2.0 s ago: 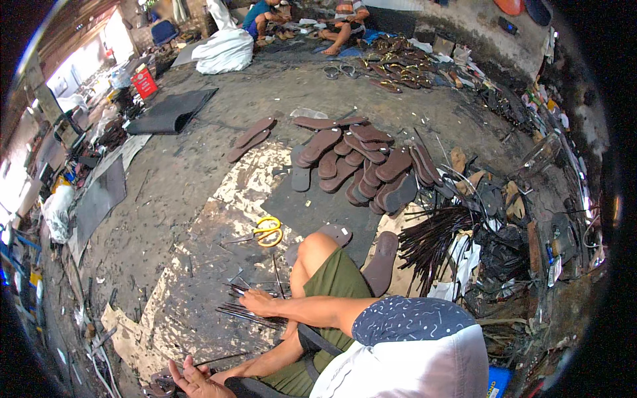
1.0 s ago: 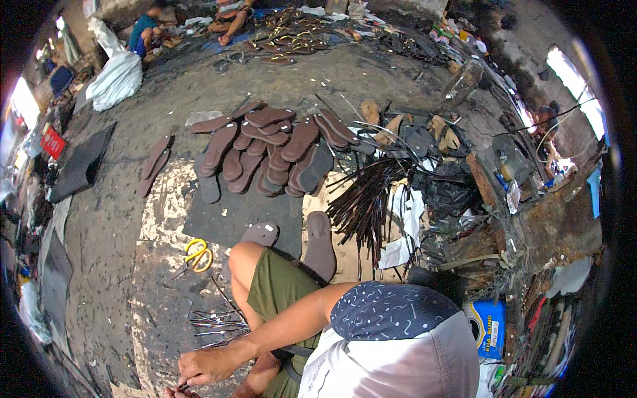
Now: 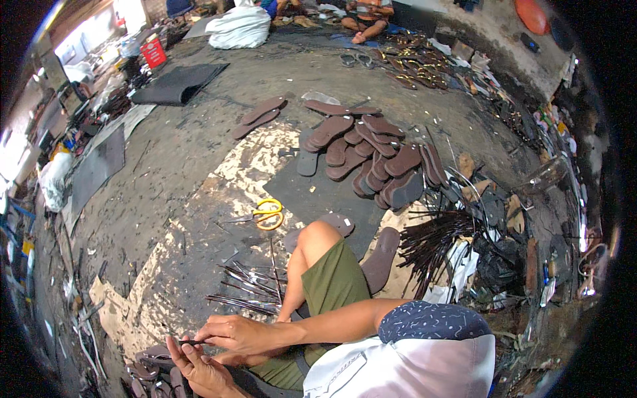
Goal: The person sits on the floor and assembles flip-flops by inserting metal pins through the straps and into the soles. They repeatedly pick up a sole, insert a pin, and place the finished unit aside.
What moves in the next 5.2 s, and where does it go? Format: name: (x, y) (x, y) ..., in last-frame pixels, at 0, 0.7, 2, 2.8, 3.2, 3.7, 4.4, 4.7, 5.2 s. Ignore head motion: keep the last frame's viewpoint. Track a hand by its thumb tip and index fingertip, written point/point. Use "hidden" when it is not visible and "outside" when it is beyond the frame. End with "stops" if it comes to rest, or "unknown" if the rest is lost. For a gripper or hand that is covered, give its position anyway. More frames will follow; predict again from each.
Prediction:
brown flip-flop sole: (257, 385) (257, 385) (238, 383) (186, 349) (239, 338) (224, 351) (188, 345) (191, 330) (194, 325)
dark flip-flop strap: (191, 342) (211, 337) hidden hidden (205, 308) (207, 315) (209, 332) (201, 322) (190, 309)
left hand: (181, 347)/(171, 336) (195, 343)/(188, 339) (252, 387)/(240, 376) (186, 337)/(176, 318) (221, 330)/(214, 321) (207, 337)/(200, 326) (210, 336)/(200, 327) (220, 334)/(209, 327) (216, 327)/(194, 313)
right hand: (211, 347)/(199, 339) (211, 344)/(205, 335) outside (203, 322)/(203, 315) (211, 301)/(211, 299) (212, 311)/(211, 308) (217, 333)/(214, 325) (214, 329)/(214, 321) (214, 322)/(215, 312)

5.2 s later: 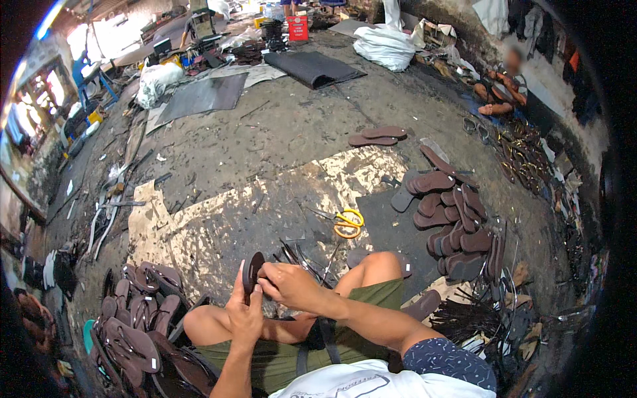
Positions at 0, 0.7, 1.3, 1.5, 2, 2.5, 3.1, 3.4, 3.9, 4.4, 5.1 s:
brown flip-flop sole: (253, 274) (234, 259) (279, 249) (283, 247) (271, 272) (233, 283) (243, 277) (242, 279) (246, 276) (257, 273) (257, 272)
dark flip-flop strap: (249, 258) (245, 237) (257, 252) (282, 302) (257, 328) (290, 268) (268, 278) (260, 273) (262, 268) hidden hidden
left hand: (255, 286)/(243, 264) (208, 265)/(207, 260) (236, 268)/(236, 259) (249, 282)/(251, 273) (240, 289)/(237, 266) (225, 273)/(220, 253) (258, 284)/(252, 271) (257, 285)/(248, 279) (257, 283)/(249, 276) (268, 293)/(252, 265) (260, 291)/(251, 271)
right hand: (259, 282)/(266, 274) (255, 311)/(252, 299) (284, 255)/(276, 261) (289, 250)/(280, 258) (274, 278)/(272, 287) (288, 253)/(296, 244) (262, 279)/(266, 273) (258, 275)/(261, 268) (260, 275)/(262, 264) (260, 279)/(262, 273) (263, 288)/(269, 280)

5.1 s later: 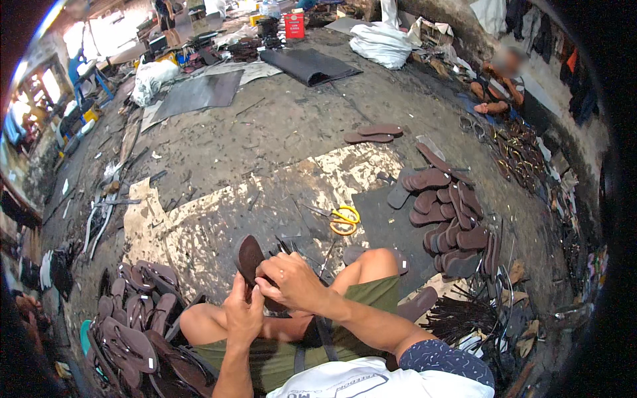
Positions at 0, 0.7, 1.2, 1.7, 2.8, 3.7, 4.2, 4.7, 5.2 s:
brown flip-flop sole: (253, 267) (258, 266) (263, 259) (266, 261) (253, 282) hidden hidden hidden hidden
brown flip-flop sole: hidden hidden hidden hidden hidden hidden (228, 290) (236, 348) (236, 348)
dark flip-flop strap: hidden hidden hidden hidden hidden hidden hidden (286, 254) (257, 286)
left hand: (256, 286)/(247, 265) (258, 279)/(244, 255) (262, 281)/(247, 257) (262, 281)/(248, 262) (211, 307)/(224, 307) (176, 305)/(179, 292) (198, 290)/(196, 284) (212, 313)/(194, 298) (240, 285)/(237, 271)
right hand: (259, 282)/(265, 274) (267, 271)/(268, 261) (267, 274)/(267, 266) (269, 277)/(272, 260) (321, 239)/(318, 216) (423, 224)/(424, 206) (292, 326)/(269, 314) (284, 250)/(288, 246) (268, 275)/(260, 267)

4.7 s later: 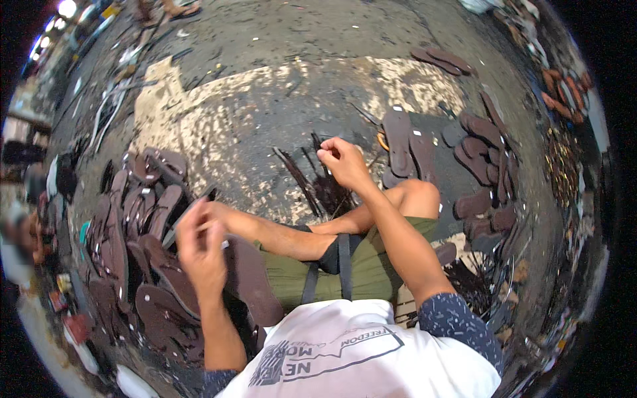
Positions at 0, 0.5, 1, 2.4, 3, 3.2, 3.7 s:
brown flip-flop sole: (251, 282) (251, 282) (251, 282) (264, 207) (276, 186) (280, 179) (285, 206)
dark flip-flop strap: (320, 159) (288, 200) (273, 195) (283, 203) hidden hidden hidden
left hand: (221, 224)/(202, 202) (266, 194)/(264, 174) (262, 203)/(255, 178) (259, 202)/(255, 183) (274, 209)/(263, 168) (279, 205)/(268, 166) (257, 194)/(259, 182)
right hand: (320, 154)/(325, 150) (306, 188)/(298, 175) (290, 205)/(284, 192) (284, 208)/(288, 199) (281, 197)/(293, 192) (286, 194)/(293, 185) (292, 198)/(299, 184)

